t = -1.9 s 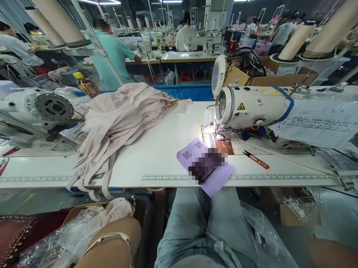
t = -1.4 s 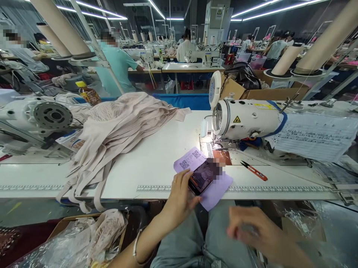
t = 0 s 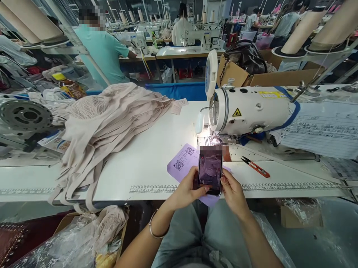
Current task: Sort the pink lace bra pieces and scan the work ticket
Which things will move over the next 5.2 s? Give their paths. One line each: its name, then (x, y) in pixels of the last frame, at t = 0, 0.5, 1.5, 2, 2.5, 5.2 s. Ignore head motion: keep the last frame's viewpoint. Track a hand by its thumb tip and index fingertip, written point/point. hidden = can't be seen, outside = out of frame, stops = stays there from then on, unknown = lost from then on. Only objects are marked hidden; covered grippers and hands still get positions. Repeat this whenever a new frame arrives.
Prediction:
smartphone in glittery silver case: (210, 170) (210, 173) (210, 174) (211, 173) (210, 173) (181, 187)
left hand: (210, 187)/(206, 175) (210, 185)/(206, 174) (209, 182)/(204, 175) (210, 187)/(205, 172) (208, 178)/(205, 173) (175, 203)/(173, 188)
right hand: (221, 175)/(212, 167) (220, 176)/(211, 169) (220, 176)/(211, 167) (220, 175)/(211, 168) (219, 176)/(210, 166) (180, 192)/(173, 179)

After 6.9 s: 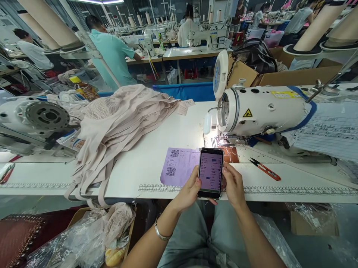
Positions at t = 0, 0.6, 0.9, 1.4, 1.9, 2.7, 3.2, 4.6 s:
smartphone in glittery silver case: (210, 173) (210, 173) (210, 173) (209, 173) (209, 173) (210, 174) (209, 174) (258, 168)
right hand: (221, 166)/(218, 174) (222, 166)/(219, 174) (219, 168)/(215, 172) (214, 171)/(213, 170) (216, 170)/(213, 170) (218, 170)/(214, 173) (217, 170)/(214, 173) (253, 181)/(275, 162)

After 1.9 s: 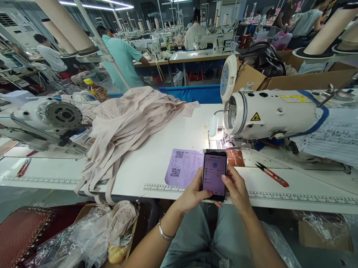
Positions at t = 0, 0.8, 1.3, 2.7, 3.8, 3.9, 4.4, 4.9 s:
smartphone in glittery silver case: (214, 176) (215, 176) (214, 177) (264, 173) (244, 174) (244, 173) (249, 175) (246, 172)
left hand: (216, 194)/(214, 168) (217, 188)/(214, 171) (216, 185)/(214, 173) (217, 183)/(222, 171) (241, 178)/(238, 164) (240, 178)/(238, 164) (243, 179)/(241, 165) (241, 178)/(241, 164)
right hand: (222, 173)/(218, 172) (223, 173)/(220, 176) (222, 173)/(219, 176) (259, 185)/(282, 167) (272, 142)/(267, 138) (269, 140)/(266, 137) (303, 182)/(296, 179) (239, 186)/(259, 166)

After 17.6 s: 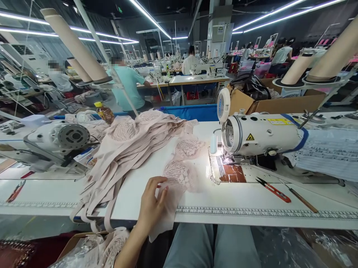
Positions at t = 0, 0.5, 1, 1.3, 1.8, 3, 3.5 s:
left hand: (166, 186)/(167, 181) (171, 191)/(175, 191) (173, 192)/(175, 193) (175, 190)/(177, 189) (176, 191)/(178, 190) stops

